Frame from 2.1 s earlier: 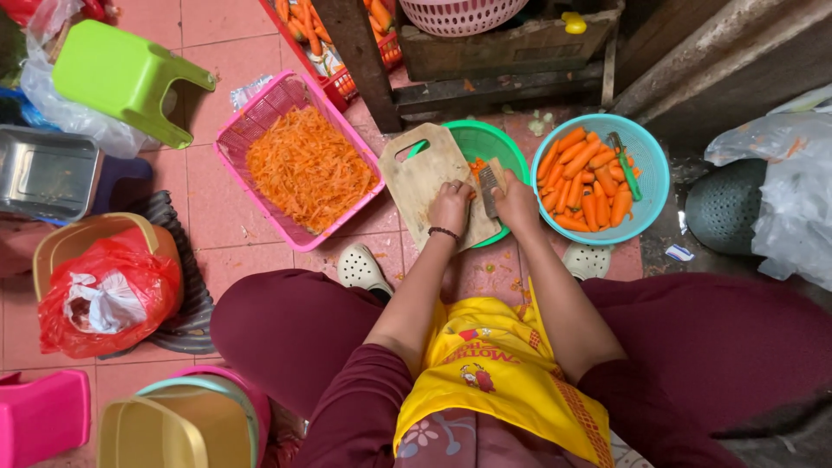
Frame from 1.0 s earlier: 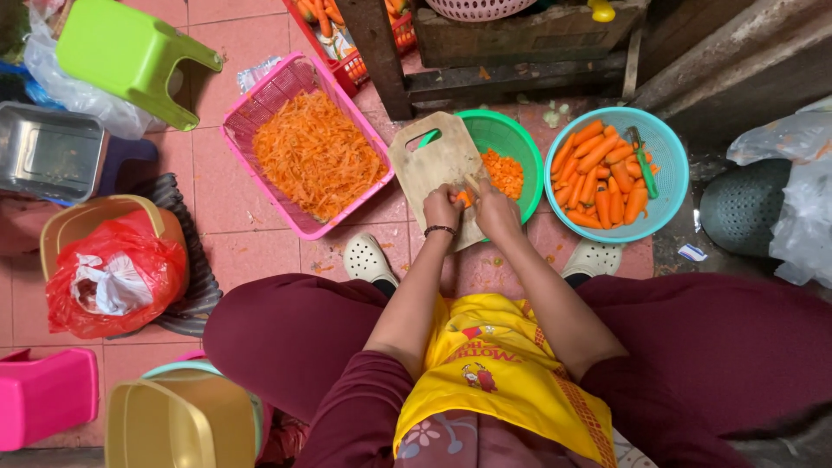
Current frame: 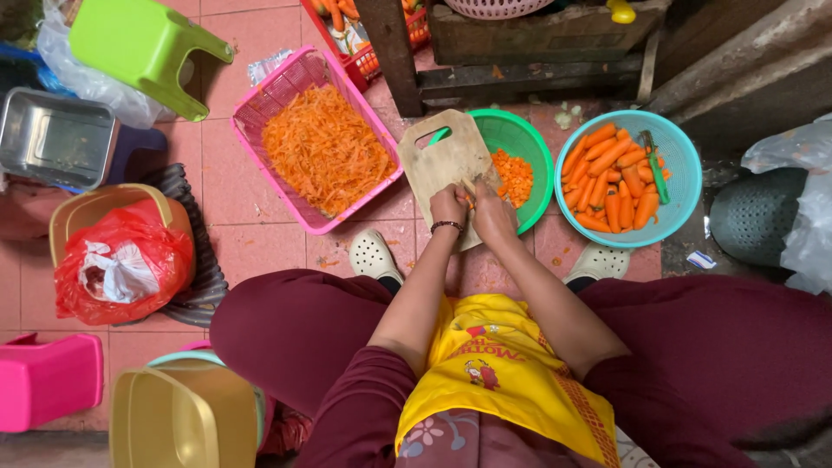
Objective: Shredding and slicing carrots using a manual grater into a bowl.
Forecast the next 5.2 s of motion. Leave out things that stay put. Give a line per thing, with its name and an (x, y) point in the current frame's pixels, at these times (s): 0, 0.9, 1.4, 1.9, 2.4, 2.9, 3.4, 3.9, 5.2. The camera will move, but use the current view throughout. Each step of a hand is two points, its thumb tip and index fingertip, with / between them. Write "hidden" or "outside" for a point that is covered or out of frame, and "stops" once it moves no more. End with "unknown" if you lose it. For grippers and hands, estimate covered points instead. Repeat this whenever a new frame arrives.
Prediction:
crinkle cutter with wooden handle: (472, 190) (498, 187) (485, 187) (483, 186) (483, 186) (476, 188) (472, 188) (472, 188) (607, 173)
left hand: (459, 199)/(463, 199) (475, 202)/(474, 194) (469, 208)/(466, 199) (469, 208)/(466, 195) (469, 207)/(464, 190) (474, 207)/(467, 196) (473, 202)/(469, 199) (467, 203)/(466, 200) (450, 186)/(417, 168)
right hand: (480, 207)/(479, 189) (503, 191)/(508, 178) (494, 198)/(494, 185) (492, 199)/(490, 188) (493, 199)/(491, 190) (484, 203)/(484, 197) (482, 206)/(481, 194) (481, 206)/(481, 191) (607, 176)/(620, 168)

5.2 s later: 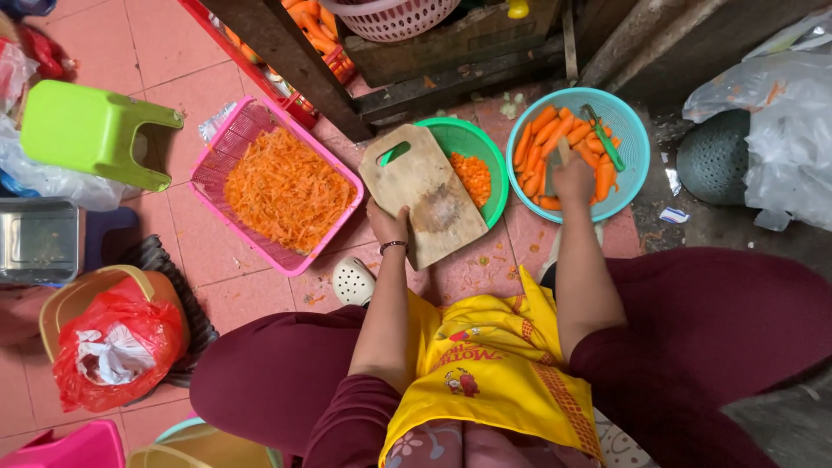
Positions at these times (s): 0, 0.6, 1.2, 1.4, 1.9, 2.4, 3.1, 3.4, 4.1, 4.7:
wooden cutting board: (422, 195) (429, 195) (421, 198) (421, 198) (421, 198) (421, 198) (421, 198) (418, 200) (394, 198) (394, 198)
crinkle cutter with wooden handle: (556, 162) (562, 180) (464, 199) (451, 195) (440, 198) (451, 214) (433, 204) stops
left hand: (409, 208)/(373, 198) (414, 209)/(378, 201) (438, 217)/(430, 199) (440, 215)/(436, 198) (441, 215)/(435, 208) (436, 221)/(426, 203) (437, 227)/(425, 210) (410, 223)/(395, 211) (433, 224)/(426, 211) (430, 218)/(425, 212)
right hand: (557, 166)/(567, 156) (560, 176)/(569, 171) (466, 197)/(469, 181) (457, 202)/(457, 184) (450, 207)/(447, 196) (457, 219)/(455, 198) (442, 214)/(439, 203) (442, 214)/(435, 202) (441, 212)/(442, 199) (440, 215)/(441, 209)

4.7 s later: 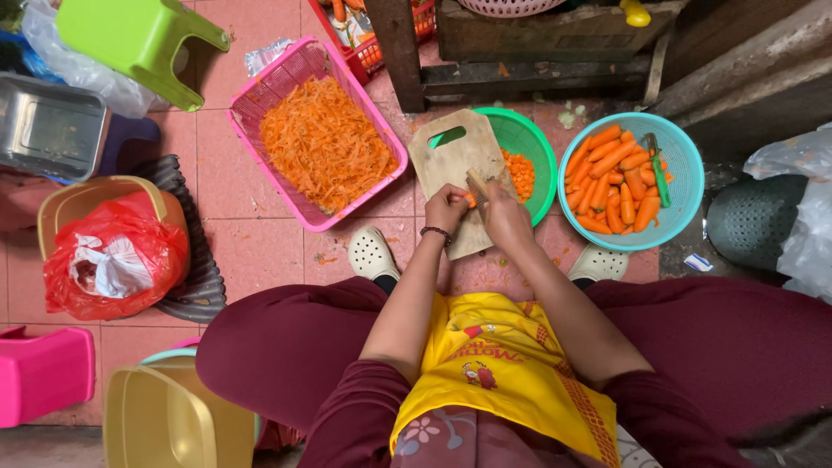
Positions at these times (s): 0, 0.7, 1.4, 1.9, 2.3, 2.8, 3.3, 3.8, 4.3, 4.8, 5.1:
crinkle cutter with wooden handle: (477, 190) (478, 192) (470, 189) (473, 191) (471, 196) (492, 178) (481, 192) (480, 184) (475, 186) (474, 189) (470, 192)
right hand: (487, 203)/(489, 197) (485, 214)/(483, 180) (492, 208)/(480, 187) (491, 212)/(481, 187) (489, 214)/(475, 189) (505, 195)/(503, 181) (492, 208)/(490, 201) (491, 202)/(490, 193) (488, 200)/(488, 190) (487, 205)/(487, 193) (485, 210)/(481, 191)

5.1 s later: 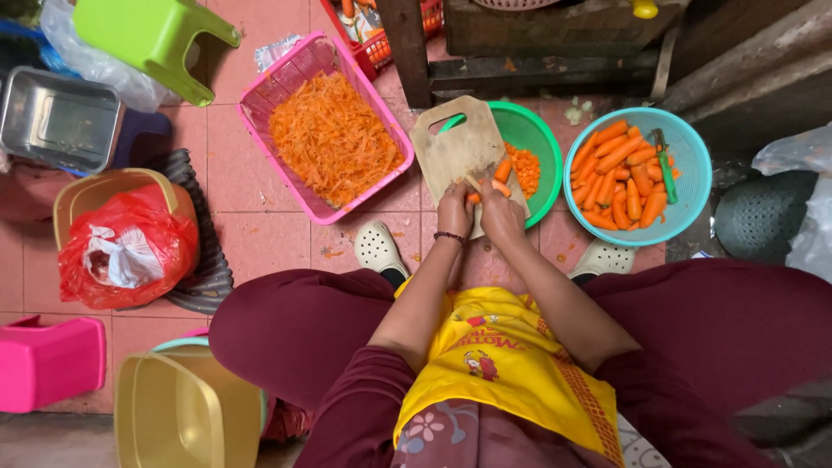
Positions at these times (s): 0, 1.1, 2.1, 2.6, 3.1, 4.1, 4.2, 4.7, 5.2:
crinkle cutter with wooden handle: (474, 183) (477, 182) (489, 179) (483, 171) (469, 173) (473, 180) (492, 173) (481, 176) (475, 172)
peeled carrot: (473, 198) (467, 193) (463, 160) (473, 189) stops
left hand: (473, 199)/(470, 191) (468, 197)/(465, 192) (458, 156)/(462, 144) (468, 183)/(467, 176) (471, 190)/(466, 187) (460, 189)/(463, 188) (463, 187)/(464, 183) (467, 196)/(463, 182) (474, 190)/(470, 180)
right hand: (489, 201)/(486, 182) (486, 198)/(490, 184) (493, 184)/(499, 175) (494, 187)/(495, 167) (486, 191)/(480, 178) (485, 195)/(487, 185) (501, 184)/(505, 167) (494, 192)/(494, 181) (488, 190)/(486, 179)

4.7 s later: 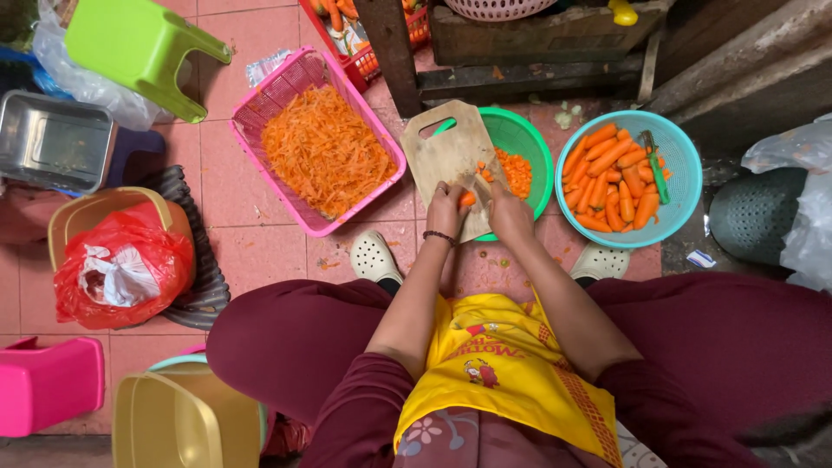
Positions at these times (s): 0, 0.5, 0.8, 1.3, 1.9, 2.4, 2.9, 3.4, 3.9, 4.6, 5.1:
wooden cutting board: (454, 169) (454, 169) (454, 169) (454, 169) (454, 169) (454, 169) (454, 169) (461, 172) (458, 175) (474, 172) (474, 172)
crinkle cutter with wooden handle: (481, 189) (474, 185) (474, 185) (467, 191) (465, 189) (468, 185) (484, 182) (495, 173) (520, 162) hidden hidden
left hand: (468, 209)/(463, 195) (474, 203)/(470, 193) (472, 206)/(468, 199) (471, 204)/(466, 200) (467, 202)/(465, 201) (462, 197)/(460, 199) (463, 200)/(464, 196) (445, 206)/(419, 187) (436, 208)/(413, 186) (474, 177)/(476, 177) (413, 180)/(397, 163)
right hand: (494, 204)/(494, 194) (488, 202)/(486, 191) (489, 202)/(487, 193) (485, 207)/(480, 195) (485, 206)/(477, 193) (482, 207)/(475, 196) (500, 192)/(505, 181) (494, 176)/(500, 167) (527, 171)/(524, 162) (516, 173)/(510, 177) (520, 149)/(515, 154)

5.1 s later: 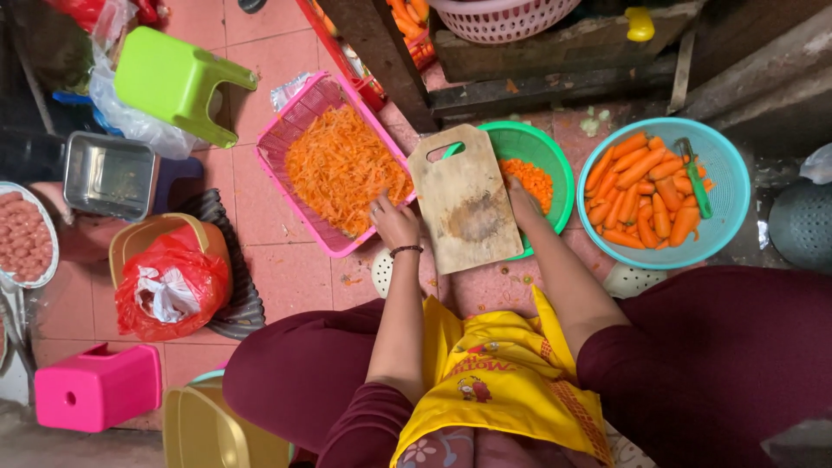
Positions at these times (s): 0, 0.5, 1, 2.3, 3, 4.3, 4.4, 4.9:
crinkle cutter with wooden handle: hidden hidden (487, 213) (473, 214) (483, 218) (465, 217) (464, 217) (492, 207)
left hand: (404, 207)/(387, 191) (434, 222)/(412, 203) (467, 218)/(465, 202) (475, 230)/(469, 224) (476, 234)/(475, 228) (459, 222)/(457, 220) (456, 218)/(455, 220) (467, 235)/(482, 215)
right hand: (510, 174)/(507, 176) (505, 198)/(512, 182) (493, 215)/(492, 201) (485, 229)/(484, 217) (488, 232)/(492, 210) (481, 232)/(470, 212) (481, 232)/(469, 213) (503, 219)/(503, 201)

